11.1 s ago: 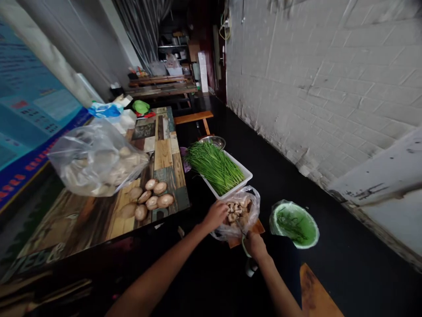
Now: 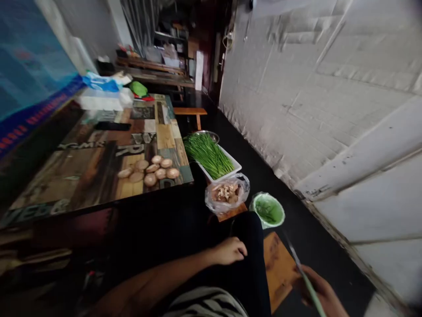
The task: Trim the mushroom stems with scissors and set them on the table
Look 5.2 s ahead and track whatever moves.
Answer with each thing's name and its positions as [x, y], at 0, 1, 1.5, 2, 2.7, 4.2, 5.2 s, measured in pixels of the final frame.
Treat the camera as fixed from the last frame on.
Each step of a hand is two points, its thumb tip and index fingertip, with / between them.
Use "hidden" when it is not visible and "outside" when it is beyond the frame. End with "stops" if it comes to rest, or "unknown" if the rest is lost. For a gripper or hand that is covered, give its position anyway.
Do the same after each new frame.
green-handled scissors: [303, 275] [257, 215] [246, 215] [237, 215] [233, 215] [235, 208] [236, 206]
right hand: [294, 281]/[289, 269] [255, 203]/[251, 207] unknown

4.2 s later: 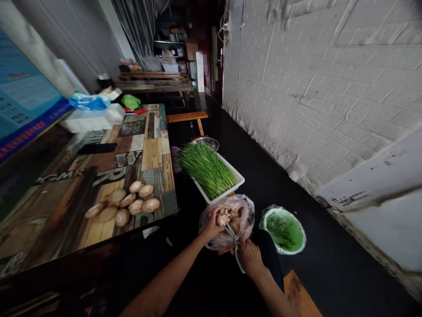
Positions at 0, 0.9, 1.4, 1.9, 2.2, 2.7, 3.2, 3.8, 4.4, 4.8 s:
green-handled scissors: [236, 240] [237, 240] [241, 237] [232, 229] [227, 225] [226, 222] [219, 225] [225, 222] [237, 223] [235, 227]
brown mushroom: [222, 219] [223, 219] [219, 218] [220, 228] [220, 226] [219, 223] [217, 222] [216, 220] [210, 218] [207, 213]
left hand: [224, 227]/[223, 210] [225, 228]/[225, 213] [224, 227]/[221, 213] [229, 238]/[229, 221] [225, 234]/[226, 220] [225, 227]/[223, 217] unknown
right hand: [235, 249]/[239, 240] [238, 247]/[241, 238] [243, 242]/[243, 236] unknown

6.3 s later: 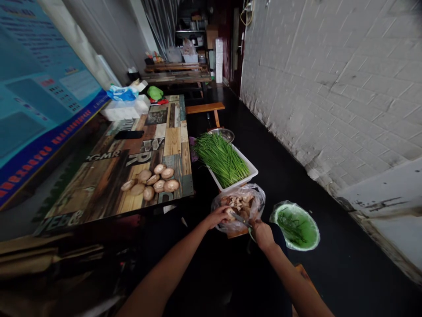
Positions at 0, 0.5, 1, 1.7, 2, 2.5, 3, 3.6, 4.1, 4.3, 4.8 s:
green-handled scissors: [246, 224] [247, 225] [248, 226] [250, 233] [251, 237] [249, 233] [247, 230] [250, 227] [250, 225] [249, 226] [247, 229]
brown mushroom: [228, 210] [228, 209] [162, 170] [140, 180] stops
right hand: [254, 229]/[249, 224] [248, 230]/[249, 222] [247, 232]/[248, 225] [245, 229]/[244, 236] [243, 232]/[246, 240] [245, 236]/[248, 234] [247, 239]/[250, 228] [252, 234]/[253, 227] [258, 227]/[254, 223] [255, 229]/[253, 227] [247, 236]/[250, 230]

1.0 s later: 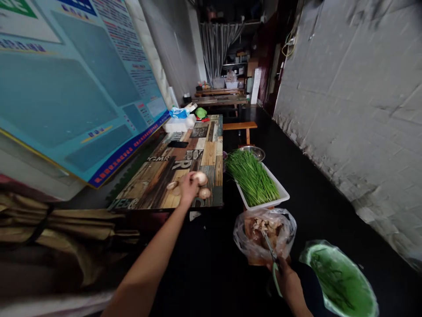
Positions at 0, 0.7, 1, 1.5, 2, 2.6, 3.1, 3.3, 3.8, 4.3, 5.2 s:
green-handled scissors: [273, 257] [276, 267] [276, 271] [273, 266] [272, 261] [276, 259] [276, 256] [275, 257] [272, 261] [273, 262] [264, 237]
brown mushroom: [200, 178] [181, 183] stops
left hand: [198, 180]/[197, 175] [257, 221]/[260, 222] [269, 245]/[273, 239] [263, 244]/[263, 233] unknown
right hand: [272, 265]/[274, 256] [270, 260]/[267, 267] [268, 262]/[270, 273] [269, 268]/[272, 266] [272, 272]/[276, 260] [279, 269]/[280, 261] [286, 262]/[281, 255] [283, 263]/[279, 260] [272, 269]/[276, 262] [272, 270]/[276, 264] [266, 241]/[265, 230]

